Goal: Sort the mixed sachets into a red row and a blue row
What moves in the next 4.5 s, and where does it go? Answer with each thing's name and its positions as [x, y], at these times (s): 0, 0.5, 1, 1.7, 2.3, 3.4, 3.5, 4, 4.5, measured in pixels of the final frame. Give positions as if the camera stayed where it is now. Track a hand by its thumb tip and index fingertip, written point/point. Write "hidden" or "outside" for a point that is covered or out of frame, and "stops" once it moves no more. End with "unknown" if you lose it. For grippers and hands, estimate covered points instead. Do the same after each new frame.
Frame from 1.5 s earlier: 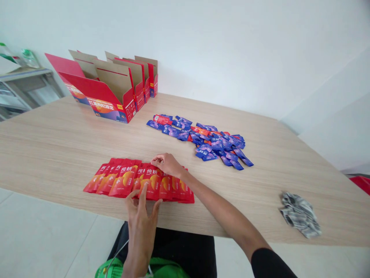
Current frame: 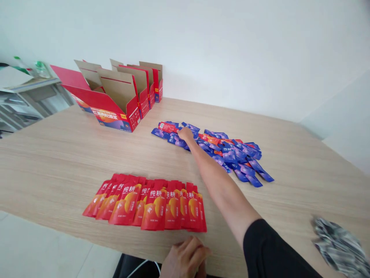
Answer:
red sachet: [168, 127] [169, 127] [201, 192] [190, 238] [180, 233] [140, 204] [140, 203] [140, 200] [135, 200]

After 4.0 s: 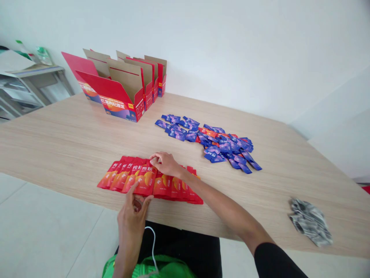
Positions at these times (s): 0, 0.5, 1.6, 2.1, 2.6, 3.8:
red sachet: [208, 133] [208, 133] [212, 132] [211, 175] [189, 212] [88, 167]
left hand: [150, 192]/[138, 183] [168, 211]/[173, 203] [198, 225]/[209, 223] [202, 211]/[199, 194] [190, 220]/[186, 222] [87, 173]/[73, 170]
right hand: [150, 162]/[149, 161] [209, 145]/[205, 145] [219, 129]/[218, 133] [221, 176]/[222, 187] [197, 183]/[188, 183] [101, 153]/[102, 153]

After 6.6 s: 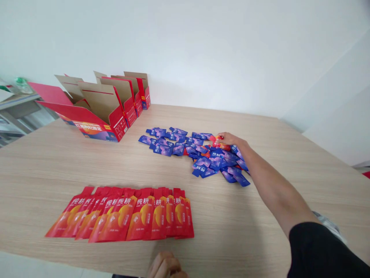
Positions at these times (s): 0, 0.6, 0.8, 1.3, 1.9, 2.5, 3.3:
red sachet: [214, 142] [231, 139] [217, 181] [211, 236] [30, 259] [36, 223] [53, 221]
red sachet: [219, 142] [240, 136] [227, 178] [228, 198] [233, 175] [237, 195] [237, 195]
right hand: [216, 142]/[217, 141] [240, 131]/[241, 131] [230, 170]/[225, 166] [226, 183]/[223, 185] [231, 173]/[231, 166] [65, 191]/[73, 190] [73, 201]/[83, 196]

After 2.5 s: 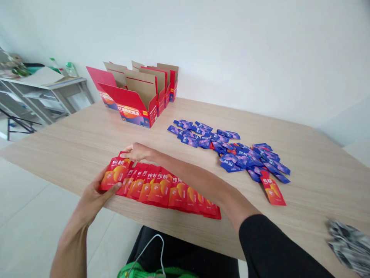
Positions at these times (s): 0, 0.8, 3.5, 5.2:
red sachet: [114, 173] [115, 178] [124, 179] hidden
red sachet: [272, 189] [272, 189] hidden [127, 176]
left hand: [125, 183]/[114, 163] [109, 192]/[106, 178] [192, 243]/[198, 245] [129, 187]/[122, 182]
right hand: [117, 158]/[121, 158] [119, 168]/[125, 166] unknown

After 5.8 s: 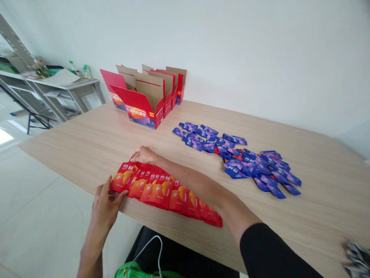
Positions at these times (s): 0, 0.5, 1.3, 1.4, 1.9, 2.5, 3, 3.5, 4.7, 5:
blue sachet: hidden hidden hidden hidden hidden [264, 179] [265, 184] [237, 208] stops
blue sachet: [277, 192] [277, 192] [277, 192] [277, 192] [277, 192] [277, 192] [277, 192] [277, 192] [276, 197] [270, 228]
left hand: [126, 185]/[112, 175] [127, 189]/[121, 181] [118, 196]/[115, 185] [133, 204]/[131, 192] [220, 257]/[242, 271] [223, 256]/[243, 269] [223, 254]/[242, 267] [223, 248]/[243, 258] [221, 249]/[246, 249] [232, 251]/[253, 242]
right hand: [130, 161]/[130, 160] [138, 167]/[137, 164] [184, 153]/[179, 153] [206, 162]/[202, 163] [243, 176]/[238, 166] [261, 181]/[263, 174] [262, 190]/[269, 180] [233, 213]/[244, 204] [271, 200]/[279, 195] [262, 234]/[271, 223]

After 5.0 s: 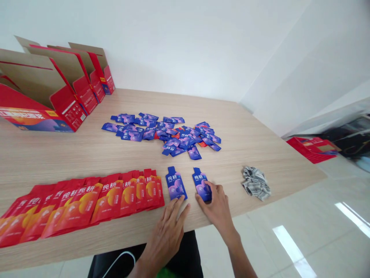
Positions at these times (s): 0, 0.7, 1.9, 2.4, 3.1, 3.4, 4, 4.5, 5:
blue sachet: [202, 186] [188, 182] stops
blue sachet: [194, 153] [194, 153] [194, 153] [194, 153] [194, 153] [194, 152] [199, 181] stops
left hand: [176, 222]/[189, 205] [178, 213]/[183, 194] [185, 205]/[187, 187] [183, 207]/[187, 189] stops
right hand: [198, 194]/[203, 182] [190, 187]/[190, 180] [190, 184]/[190, 181] [189, 185]/[187, 180] [196, 165]/[197, 161] [190, 153]/[195, 148] [198, 182]/[200, 180] [206, 172]/[209, 168] [212, 148]/[215, 145]

